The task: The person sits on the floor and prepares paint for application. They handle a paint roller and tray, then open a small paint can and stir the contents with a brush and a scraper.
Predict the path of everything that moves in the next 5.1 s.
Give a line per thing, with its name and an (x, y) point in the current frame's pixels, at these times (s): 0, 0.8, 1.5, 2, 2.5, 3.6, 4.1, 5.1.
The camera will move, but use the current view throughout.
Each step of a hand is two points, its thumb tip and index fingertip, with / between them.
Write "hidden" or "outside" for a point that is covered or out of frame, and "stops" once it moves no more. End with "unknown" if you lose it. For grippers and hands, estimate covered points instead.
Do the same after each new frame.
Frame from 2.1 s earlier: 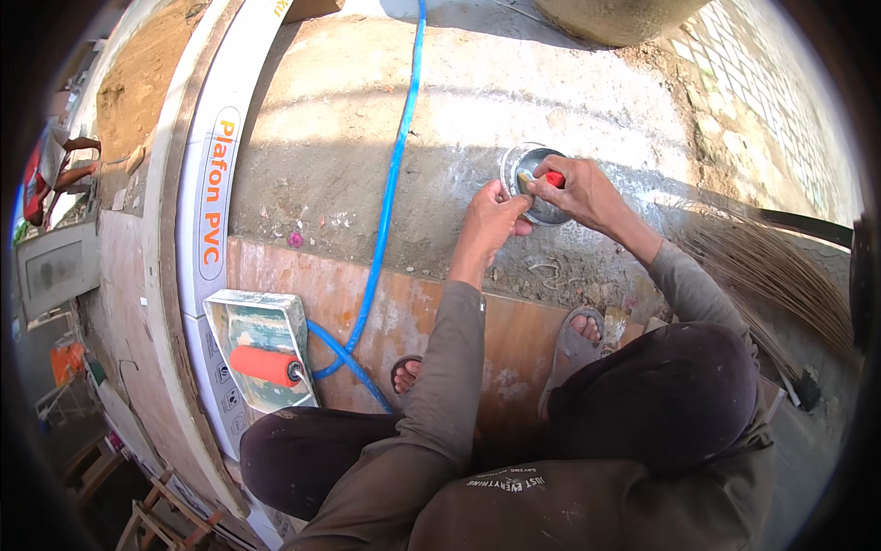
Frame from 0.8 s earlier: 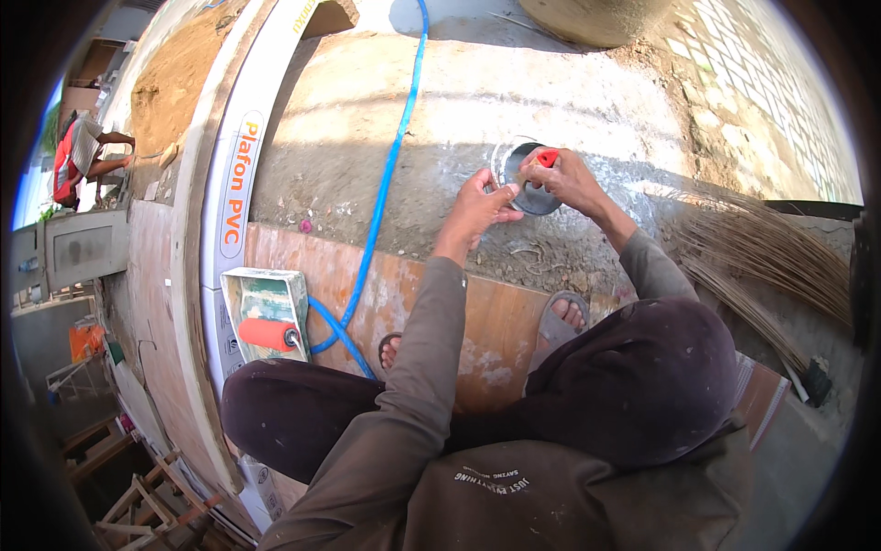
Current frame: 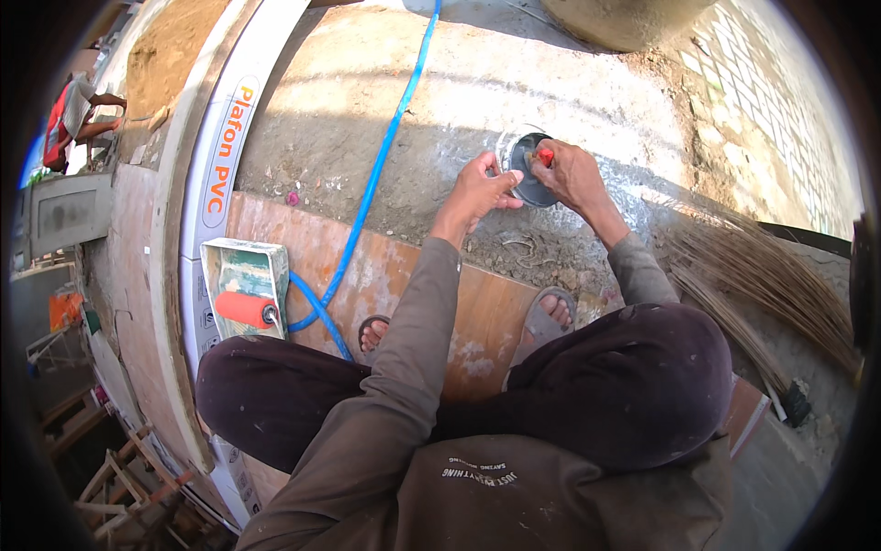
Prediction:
small white paint can: (531, 169) (533, 168) (533, 169) (536, 158) (535, 158) (443, 28) (491, 158) (465, 178)
paintbrush with yellow and red handle: (541, 157) (540, 154) (537, 149) (543, 166) (545, 162) (618, 172) (628, 219) (616, 217)
left hand: (520, 174)/(510, 171) (520, 175)/(510, 175) (521, 176)/(515, 170) (524, 172)/(517, 170) (527, 171)/(511, 178) (474, 87)/(475, 80) (452, 145)/(458, 139) (452, 162)/(428, 174)
right hand: (535, 162)/(540, 155) (543, 150)/(542, 148) (526, 155)/(529, 155) (539, 169)/(537, 166) (541, 165)/(545, 160) (609, 174)/(614, 170) (649, 233)/(640, 231) (606, 333)/(602, 335)

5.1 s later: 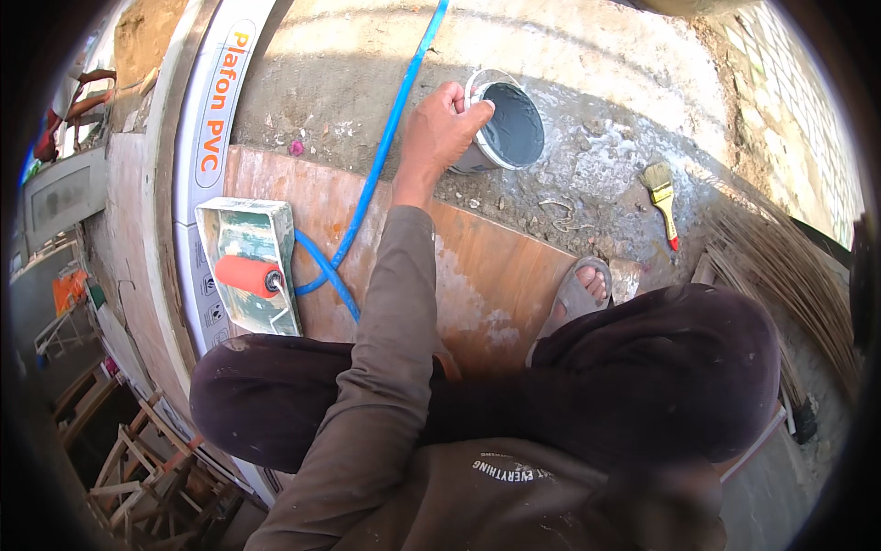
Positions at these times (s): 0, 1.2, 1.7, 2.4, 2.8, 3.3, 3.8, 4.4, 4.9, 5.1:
small white paint can: (501, 128) (519, 133) (515, 124) (509, 112) (509, 113) (511, 106) (505, 104) (505, 105) (500, 113) (504, 114)
metal scraper with black handle: hidden (585, 119) (578, 124) (580, 119) (580, 120) (562, 109) (574, 111) (572, 112) (568, 106) (563, 96)
left hand: (487, 108)/(456, 120) (536, 96)/(528, 92) (526, 86)/(518, 86) (504, 79)/(498, 82) (509, 81)/(502, 80) (499, 76)/(496, 76) (495, 74)/(495, 75) (496, 77)/(497, 74) (491, 79)/(496, 76) (500, 80)/(503, 75)
right hand: (634, 307)/(629, 307) (593, 138)/(603, 129) (583, 142)/(596, 142) (572, 116)/(583, 121) (569, 120)/(577, 125) (565, 124)/(568, 117) (566, 109)/(574, 102) (562, 107)/(568, 105) (557, 103)/(558, 98) (557, 100)/(563, 88)

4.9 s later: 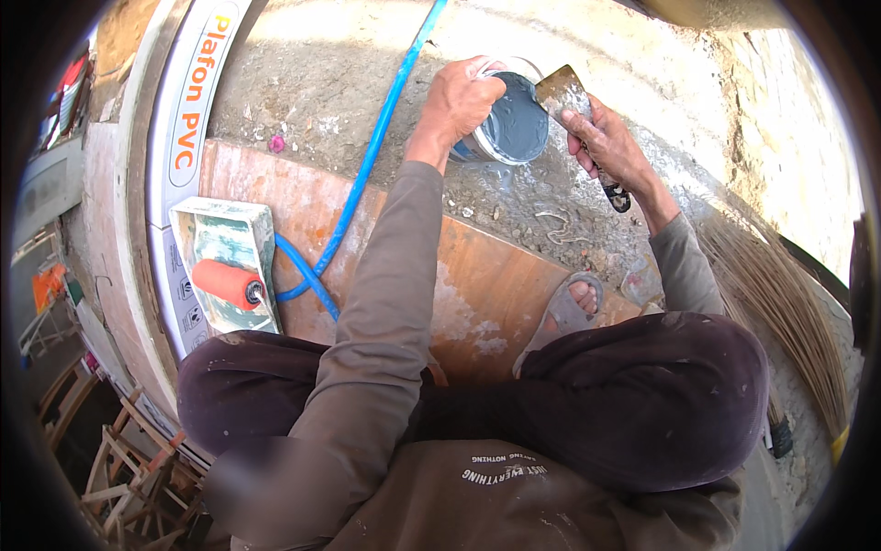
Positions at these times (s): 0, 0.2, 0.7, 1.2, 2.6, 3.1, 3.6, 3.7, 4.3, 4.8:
small white paint can: (505, 120) (509, 121) (508, 120) (511, 116) (509, 125) (506, 127) (496, 126) (494, 126) (470, 117) (507, 129)
metal scraper with black handle: (577, 117) (572, 106) (539, 96) (536, 68) (544, 87) (531, 89) (528, 84) (517, 72) (610, 150) (484, 295)
grey sheet of dried paint skin: hidden hidden hidden hidden hidden hidden hidden hidden (475, 98) (506, 106)
left hand: (500, 83)/(503, 78) (509, 85)/(511, 78) (498, 61)/(507, 72) (495, 53)/(506, 71) (495, 64)/(508, 77) (478, 64)/(499, 83) (481, 64)/(497, 82) (477, 59)/(488, 80) (426, 67)/(457, 75) (484, 70)/(505, 82)
right hand: (566, 114)/(566, 106) (566, 111)/(572, 96) (560, 114)/(565, 107) (519, 91)/(530, 83) (519, 83)/(515, 85) (510, 104)/(511, 108) (498, 89)/(496, 90) (495, 90)/(496, 89) (585, 139)/(579, 144) (534, 132)/(535, 109)

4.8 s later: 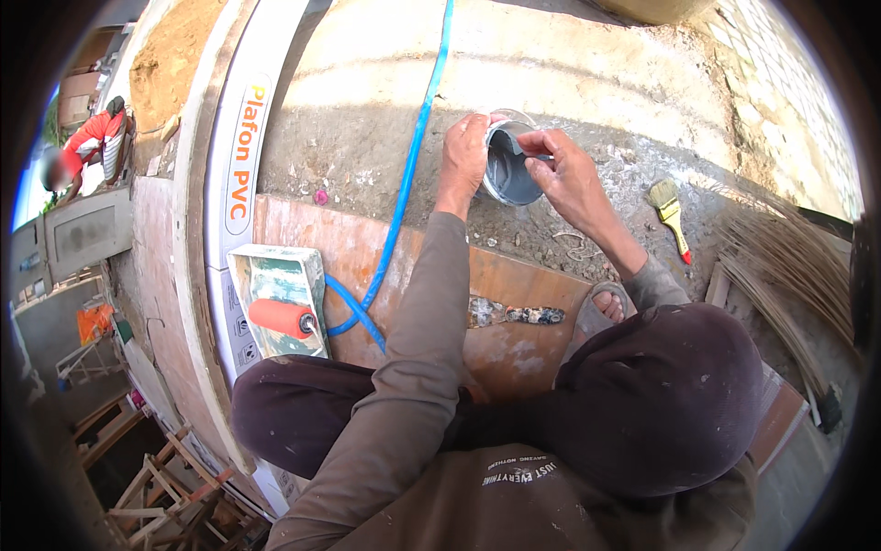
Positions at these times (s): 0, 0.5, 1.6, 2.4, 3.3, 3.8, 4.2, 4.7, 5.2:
small white paint can: (511, 163) (507, 163) (507, 178) (512, 161) (523, 169) (550, 159) (567, 159) (575, 165) (527, 138)
grey sheet of dried paint skin: (509, 143) (499, 161) (499, 193) (500, 165) (544, 188) (551, 200) (568, 197) (637, 239) (648, 154)
left hand: (481, 115)/(503, 121) (484, 112)/(504, 124) (514, 121)/(521, 140) (503, 97)/(503, 114) (521, 147)/(548, 135) (553, 143)/(530, 120) (572, 170)/(581, 137) (575, 163)/(590, 138) (485, 107)/(499, 109)
right hand: (529, 159)/(526, 139) (498, 147)/(493, 131) (502, 184)/(492, 176) (491, 189)/(490, 182) (594, 200)/(588, 185) (562, 193)/(556, 175) (593, 201)/(578, 188) (674, 238)/(662, 224) (684, 173)/(681, 145)

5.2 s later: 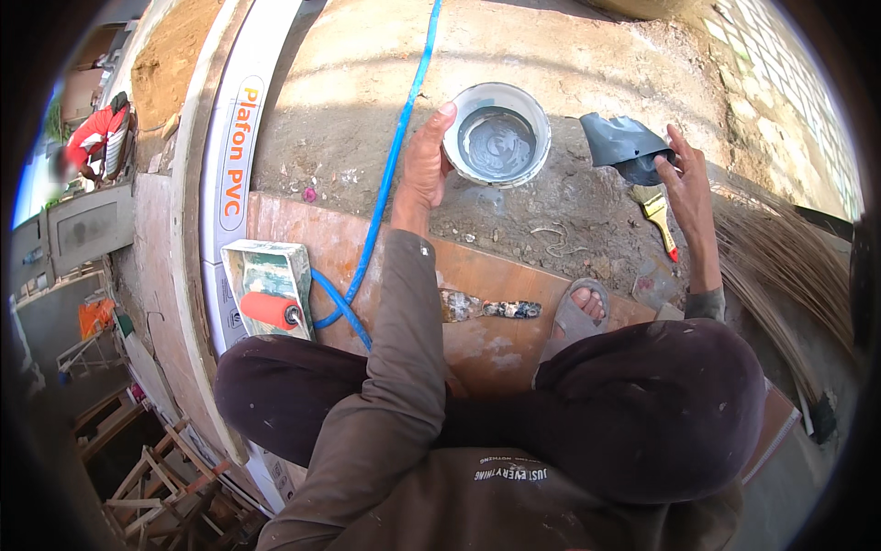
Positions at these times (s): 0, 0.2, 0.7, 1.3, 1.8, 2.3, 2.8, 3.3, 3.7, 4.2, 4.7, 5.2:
small white paint can: (496, 134) (476, 128) (477, 175) (484, 164) (519, 151) (514, 153) (511, 154) (517, 156) (504, 153) (499, 151) (511, 154) (510, 157)
metal scraper with black handle: (487, 307) (487, 307) (549, 261) (563, 190) (563, 156) (535, 151) (519, 151) (527, 138) (511, 141) (506, 139) (520, 137) (517, 139)
grey sheet of dried paint skin: (626, 146) (590, 122) stops
left hand: (450, 105)/(470, 106) (424, 104)/(445, 101) (457, 131)/(467, 137) (468, 169)/(448, 156) (511, 100)/(519, 101) (508, 102)/(522, 107) (503, 107)/(516, 110) (513, 108)/(527, 114) (493, 104)/(511, 108) (488, 104)/(506, 107) (509, 106)/(524, 112) (510, 107)/(523, 112)
right hand: (665, 165)/(662, 136) (546, 269)/(539, 245) (582, 283)/(570, 256) (592, 223)/(586, 187) (593, 183)/(595, 166) (552, 160)/(552, 148) (549, 172)/(542, 156) (556, 167)/(543, 150) (555, 162)/(533, 141) (548, 158)/(533, 145) (565, 159)/(548, 140) (554, 155)/(540, 138)

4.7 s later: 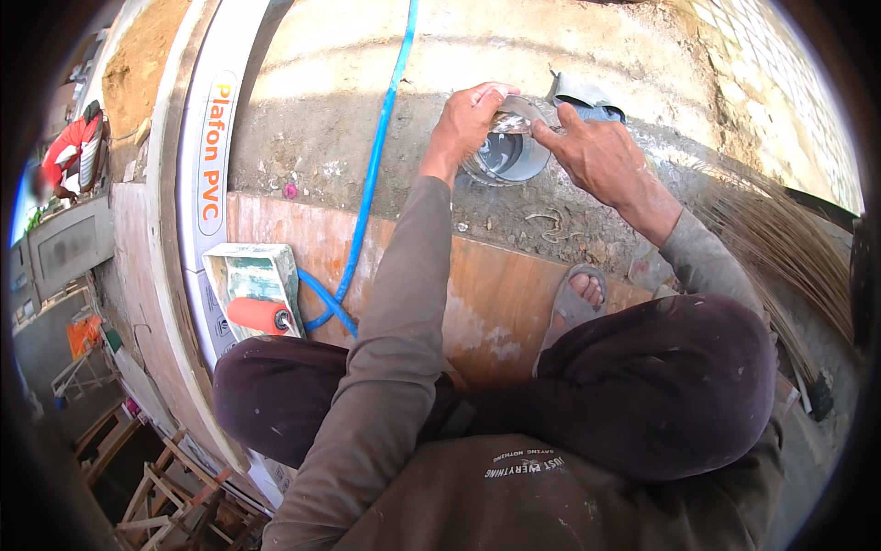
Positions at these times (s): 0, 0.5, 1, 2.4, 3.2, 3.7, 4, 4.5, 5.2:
small white paint can: (505, 142) (504, 145) (514, 151) (518, 153) (526, 174) (521, 169) (511, 173) (510, 184) (518, 166)
metal scraper with black handle: (518, 124) (515, 127) (534, 123) (539, 148) (543, 181) (535, 173) (532, 168) (529, 196) (537, 177)
left hand: (503, 92)/(518, 98) (504, 93)/(517, 98) (519, 101)/(529, 104) (504, 107)/(511, 104) (538, 132)/(542, 128) (503, 128)/(509, 122) (497, 138)/(488, 131) (516, 170)/(506, 140) (508, 172)/(487, 132)
right hand: (562, 146)/(545, 127) (552, 142)/(538, 125) (563, 149)/(555, 133) (563, 175)/(573, 170) (552, 191)/(561, 200) (542, 197)/(559, 206) (552, 192)/(569, 188) (539, 210)/(552, 221) (534, 196)/(546, 206)

